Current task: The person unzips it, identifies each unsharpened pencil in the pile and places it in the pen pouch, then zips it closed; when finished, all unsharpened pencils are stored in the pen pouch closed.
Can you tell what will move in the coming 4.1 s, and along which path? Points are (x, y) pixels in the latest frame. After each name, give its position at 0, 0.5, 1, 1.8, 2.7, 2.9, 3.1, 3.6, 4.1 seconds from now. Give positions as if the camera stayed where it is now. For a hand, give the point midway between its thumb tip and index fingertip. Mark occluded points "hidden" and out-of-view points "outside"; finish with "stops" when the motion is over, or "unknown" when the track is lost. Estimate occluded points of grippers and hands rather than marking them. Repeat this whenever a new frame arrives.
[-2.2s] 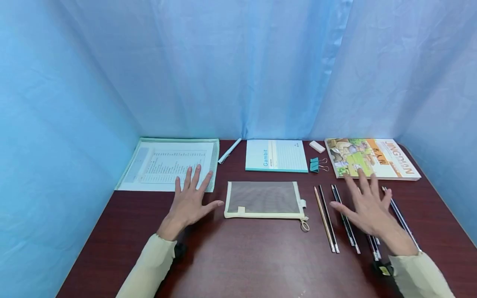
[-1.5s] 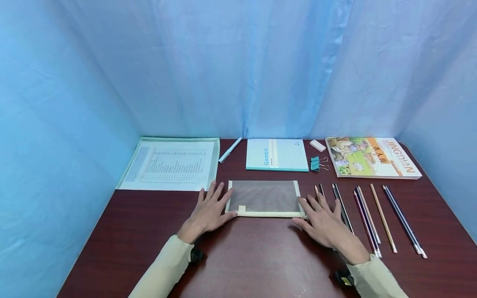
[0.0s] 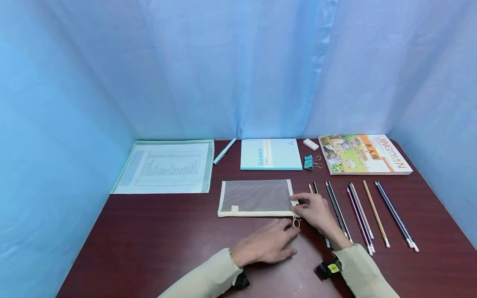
left hand: (301, 238) (300, 229) (289, 217) (218, 212) (215, 215) (219, 211) (231, 213) (237, 212) (247, 215)

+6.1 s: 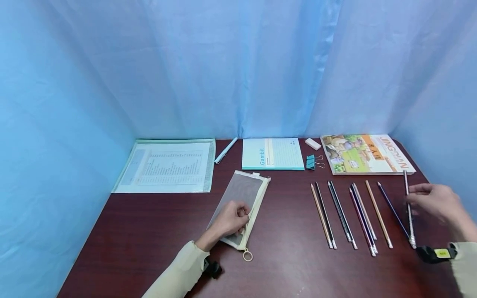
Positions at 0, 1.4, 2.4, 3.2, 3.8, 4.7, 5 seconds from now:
dark unsharpened pencil: (409, 209) (254, 215) hidden hidden hidden hidden hidden
tan unsharpened pencil: (379, 214) (379, 214) (379, 214) (379, 214) (378, 213) (328, 211) (286, 218)
right hand: (404, 194) (262, 196) (262, 205) (370, 194) (377, 202) (327, 196) (285, 203)

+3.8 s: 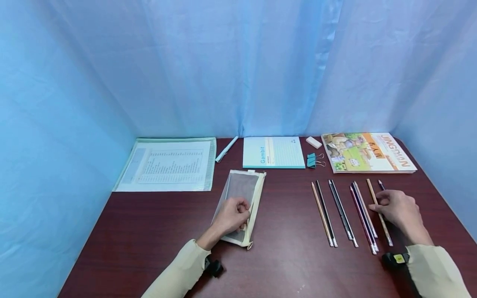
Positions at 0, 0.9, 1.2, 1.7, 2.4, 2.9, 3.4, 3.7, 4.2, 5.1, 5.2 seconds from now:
tan unsharpened pencil: (379, 212) (329, 209) (286, 217) (254, 212) hidden hidden hidden hidden hidden hidden hidden
blue unsharpened pencil: (364, 217) (364, 217) (364, 217) (364, 217) (364, 217) (364, 217) (364, 217) (364, 217) (365, 217) (361, 207) (352, 207)
right hand: (378, 200) (327, 194) (286, 201) (262, 194) (277, 196) (346, 188) (364, 197) (365, 198) (365, 200) (358, 187) (349, 186)

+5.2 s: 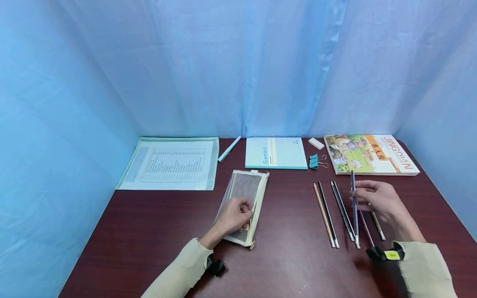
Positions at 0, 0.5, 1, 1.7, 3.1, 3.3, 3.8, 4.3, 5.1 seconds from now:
blue unsharpened pencil: (355, 209) (307, 211) (265, 213) (255, 211) hidden hidden hidden hidden hidden
black unsharpened pencil: (346, 214) (346, 214) (346, 214) (346, 214) (346, 214) (347, 215) (349, 214) (348, 213) (268, 202)
right hand: (351, 187) (305, 192) (269, 193) (266, 190) (346, 197) (348, 198) (349, 197) (342, 192) (278, 186)

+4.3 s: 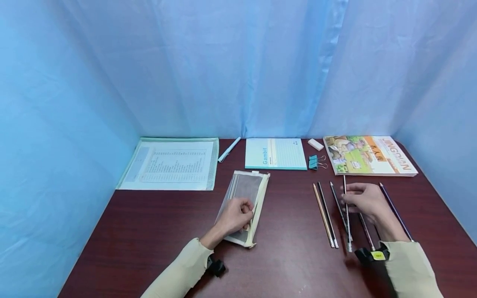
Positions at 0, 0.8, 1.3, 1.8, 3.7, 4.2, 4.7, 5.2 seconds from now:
black unsharpened pencil: (347, 213) (268, 202) (256, 209) hidden hidden hidden hidden hidden
black patterned unsharpened pencil: (328, 214) (328, 214) (328, 214) (328, 214) (332, 209) (301, 203) (264, 201) (252, 211)
right hand: (341, 192) (278, 186) (265, 194) (269, 196) (328, 194) (305, 186) (274, 188) (264, 199)

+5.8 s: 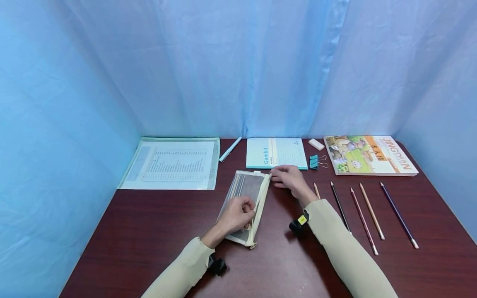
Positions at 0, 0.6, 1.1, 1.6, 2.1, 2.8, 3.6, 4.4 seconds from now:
mesh zipper pen pouch: (244, 208) (243, 208) (242, 207) (248, 204) (253, 193) (256, 190) stops
left hand: (257, 212) (250, 220) (248, 246) (235, 231) (228, 206) (229, 201) (229, 201) (231, 205)
right hand: (276, 170) (269, 175) (269, 176) (286, 187) (294, 195) (243, 215) (234, 208) (260, 200)

